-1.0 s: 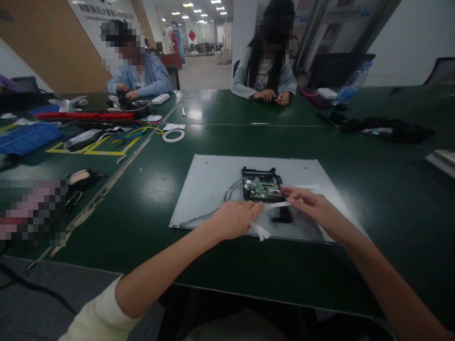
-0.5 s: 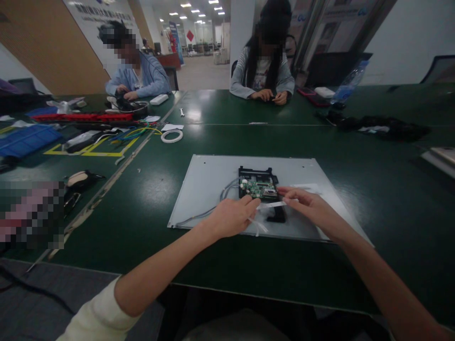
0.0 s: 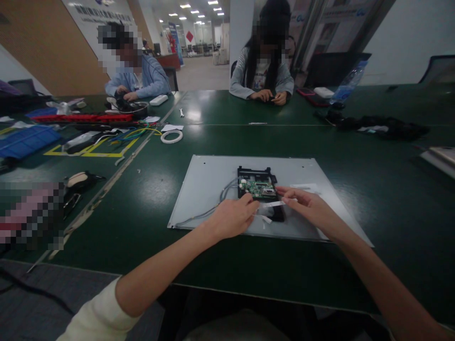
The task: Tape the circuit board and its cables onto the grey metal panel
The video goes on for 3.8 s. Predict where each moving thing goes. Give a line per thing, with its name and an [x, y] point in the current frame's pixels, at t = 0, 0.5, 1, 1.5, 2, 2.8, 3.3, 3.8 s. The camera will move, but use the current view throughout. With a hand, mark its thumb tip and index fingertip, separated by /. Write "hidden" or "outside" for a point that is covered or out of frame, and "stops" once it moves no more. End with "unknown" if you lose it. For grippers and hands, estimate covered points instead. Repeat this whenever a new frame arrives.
left hand: [254, 214]/[257, 206] [255, 219]/[267, 209] [255, 222]/[270, 210] [255, 222]/[271, 209] [255, 223]/[269, 209] [259, 225]/[270, 211] [257, 222]/[267, 211] [248, 195]/[255, 192]
right hand: [284, 200]/[285, 205] [287, 199]/[286, 204] [289, 199]/[286, 204] [286, 200]/[287, 205] [286, 200]/[286, 204] [284, 203]/[286, 205] [289, 203]/[290, 201] [292, 199]/[290, 193]

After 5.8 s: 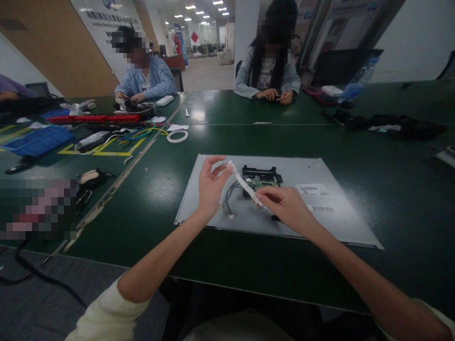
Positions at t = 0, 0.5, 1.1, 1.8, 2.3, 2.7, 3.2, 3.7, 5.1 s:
white tape strip: [246, 187] [246, 183] [271, 164] [271, 169] [271, 169] [274, 172] [273, 175] [274, 176] [271, 170]
white tape strip: hidden hidden [225, 189] [230, 203] hidden hidden hidden hidden [279, 164]
left hand: [232, 169]/[224, 160] [229, 167]/[227, 167] [226, 165]/[224, 166] [239, 178]/[240, 172] [256, 160]/[260, 159] [258, 170]/[265, 168] [260, 174]/[266, 172] [259, 176]/[265, 173] [279, 147]/[279, 135]
right hand: [259, 196]/[253, 201] [260, 195]/[255, 200] [285, 173]/[282, 181] [285, 174]/[282, 181] [282, 175]/[280, 183] [284, 178]/[284, 188] [283, 182]/[284, 191] [285, 187]/[290, 190] [283, 175]/[274, 182]

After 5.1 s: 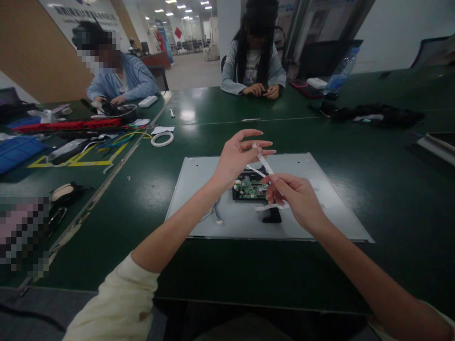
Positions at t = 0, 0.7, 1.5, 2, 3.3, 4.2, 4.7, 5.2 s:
white tape strip: [265, 165] [257, 168] [254, 176] [251, 180] [247, 191] [258, 175] [259, 167] [257, 198]
left hand: [264, 147]/[263, 134] [258, 166]/[261, 162] [245, 165]/[250, 167] [245, 175]/[251, 171] [230, 180]/[238, 184] [246, 165]/[263, 160] [266, 178]/[267, 179] [244, 197]/[245, 194]
right hand: [270, 177]/[261, 184] [265, 183]/[257, 188] [257, 188]/[250, 191] [255, 191]/[247, 193] [258, 198]/[248, 186] [262, 196]/[257, 200] [261, 191]/[256, 195] [256, 190]/[247, 203]

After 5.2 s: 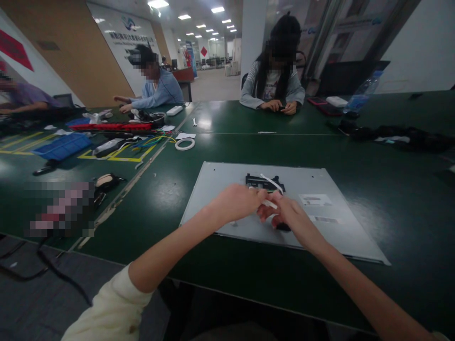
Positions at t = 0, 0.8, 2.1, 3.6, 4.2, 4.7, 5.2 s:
white tape roll: [185, 144] [185, 144] [185, 143] [258, 197] [258, 200] [259, 192] [265, 190]
left hand: [258, 201]/[259, 198] [259, 201]/[261, 193] [188, 151]/[186, 147] [255, 196]/[255, 199] [245, 199]/[252, 201] [246, 191]/[245, 178] [245, 193]/[249, 191]
right hand: [270, 194]/[260, 206] [267, 200]/[268, 209] [267, 197]/[260, 203] [270, 198]/[263, 207] [269, 200]/[266, 212] [270, 203]/[263, 204] [262, 208]/[259, 204]

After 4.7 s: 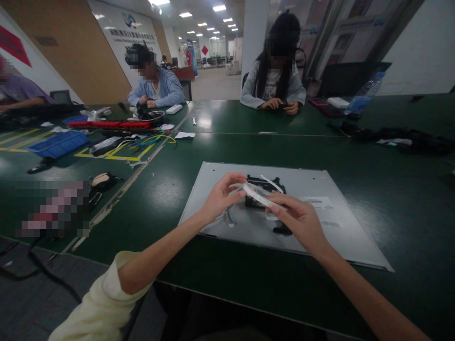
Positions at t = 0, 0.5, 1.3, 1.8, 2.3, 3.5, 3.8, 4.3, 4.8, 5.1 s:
white tape roll: [260, 196] [265, 193] [264, 199] [261, 197] [264, 198] [267, 195] [275, 198] [280, 196] [297, 176] [290, 183]
left hand: [246, 193]/[246, 180] [245, 196]/[249, 193] [244, 195]/[246, 198] [241, 188]/[241, 192] [246, 190]/[237, 173] [236, 181]/[237, 182] [235, 180]/[237, 180] [237, 181]/[242, 182] [241, 186]/[246, 184] [240, 184]/[245, 184]
right hand: [271, 207]/[264, 208] [263, 212]/[259, 207] [265, 207]/[262, 203] [269, 203]/[262, 197] [265, 206]/[261, 198] [268, 202]/[264, 197] [273, 198]/[270, 195] [282, 194]/[279, 195] [291, 188]/[291, 182] [287, 190]/[286, 183]

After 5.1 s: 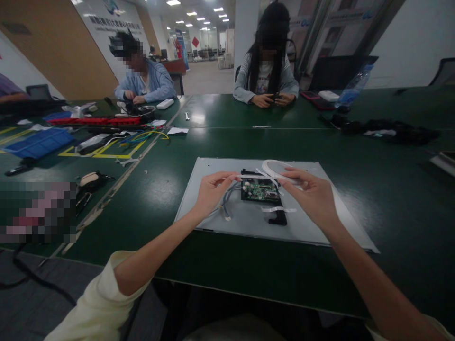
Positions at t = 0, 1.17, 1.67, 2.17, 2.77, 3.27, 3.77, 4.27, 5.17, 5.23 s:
white tape roll: [284, 173] [283, 170] [265, 182] [263, 182] [262, 183] [263, 185] [259, 186] [260, 185] [293, 162] [287, 165]
left hand: [235, 177]/[240, 177] [215, 165]/[221, 161] [248, 198]/[247, 190] [249, 203]/[248, 202] [248, 203]/[247, 212] [249, 205]/[246, 217] [252, 203]/[254, 214] [252, 202]/[255, 214] [213, 166]/[215, 175] [216, 168]/[218, 177]
right hand: [282, 181]/[280, 175] [278, 186]/[272, 179] [260, 198]/[255, 193] [258, 198]/[254, 192] [257, 201]/[251, 194] [258, 203]/[251, 198] [259, 202]/[253, 196] [259, 202]/[254, 194] [302, 170]/[301, 166] [295, 172]/[293, 168]

